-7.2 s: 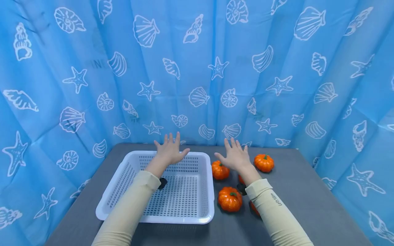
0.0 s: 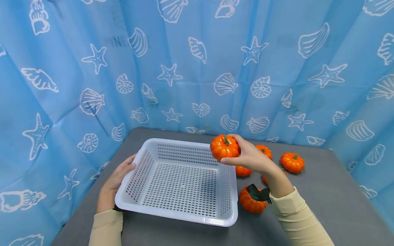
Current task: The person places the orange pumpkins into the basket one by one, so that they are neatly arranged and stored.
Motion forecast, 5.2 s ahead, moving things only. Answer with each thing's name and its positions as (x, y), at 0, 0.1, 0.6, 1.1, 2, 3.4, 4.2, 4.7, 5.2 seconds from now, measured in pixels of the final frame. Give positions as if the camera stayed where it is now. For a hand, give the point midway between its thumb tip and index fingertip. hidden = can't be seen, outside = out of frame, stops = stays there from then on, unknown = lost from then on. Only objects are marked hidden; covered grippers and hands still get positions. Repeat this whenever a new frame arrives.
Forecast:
small orange pumpkin: (225, 148) (221, 147) (204, 144) (185, 140) (166, 143) (157, 165) stops
right hand: (227, 147) (223, 147) (205, 144) (187, 141) (168, 144) (159, 166) (163, 164) stops

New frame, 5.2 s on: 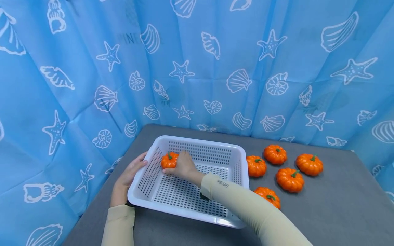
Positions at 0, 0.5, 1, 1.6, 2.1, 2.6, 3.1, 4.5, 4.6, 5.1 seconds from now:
right hand: (176, 162) (187, 138) (222, 112) (265, 113) (291, 123) (313, 137) (320, 147) (318, 162) (317, 162) (315, 163)

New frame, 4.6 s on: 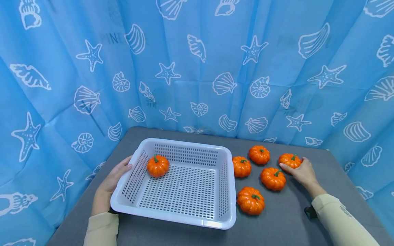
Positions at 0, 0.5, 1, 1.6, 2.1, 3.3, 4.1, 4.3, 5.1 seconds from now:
small orange pumpkin: (290, 163) (290, 163) (290, 163) (290, 162) (291, 158) (269, 139) (244, 133) (240, 131) (219, 129)
right hand: (298, 161) (295, 162) (295, 162) (294, 160) (295, 156) (273, 137) (248, 131) (244, 130) (222, 128)

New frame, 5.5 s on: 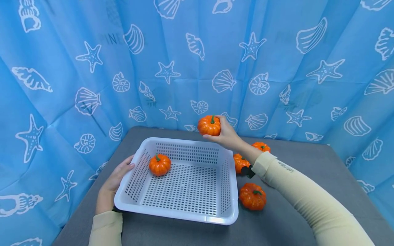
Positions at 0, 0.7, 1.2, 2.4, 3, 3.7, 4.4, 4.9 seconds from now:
small orange pumpkin: (209, 126) (195, 129) (187, 133) (177, 154) (179, 161) (179, 166) stops
right hand: (212, 126) (198, 130) (189, 133) (178, 155) (181, 162) (182, 167) stops

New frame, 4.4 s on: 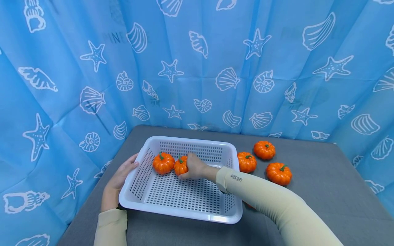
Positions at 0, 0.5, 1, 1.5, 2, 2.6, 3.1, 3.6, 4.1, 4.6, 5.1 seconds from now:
right hand: (186, 167) (187, 169) (188, 169) (189, 152) (211, 131) (253, 133) (273, 144) (288, 159) (285, 169) (284, 172) (283, 171)

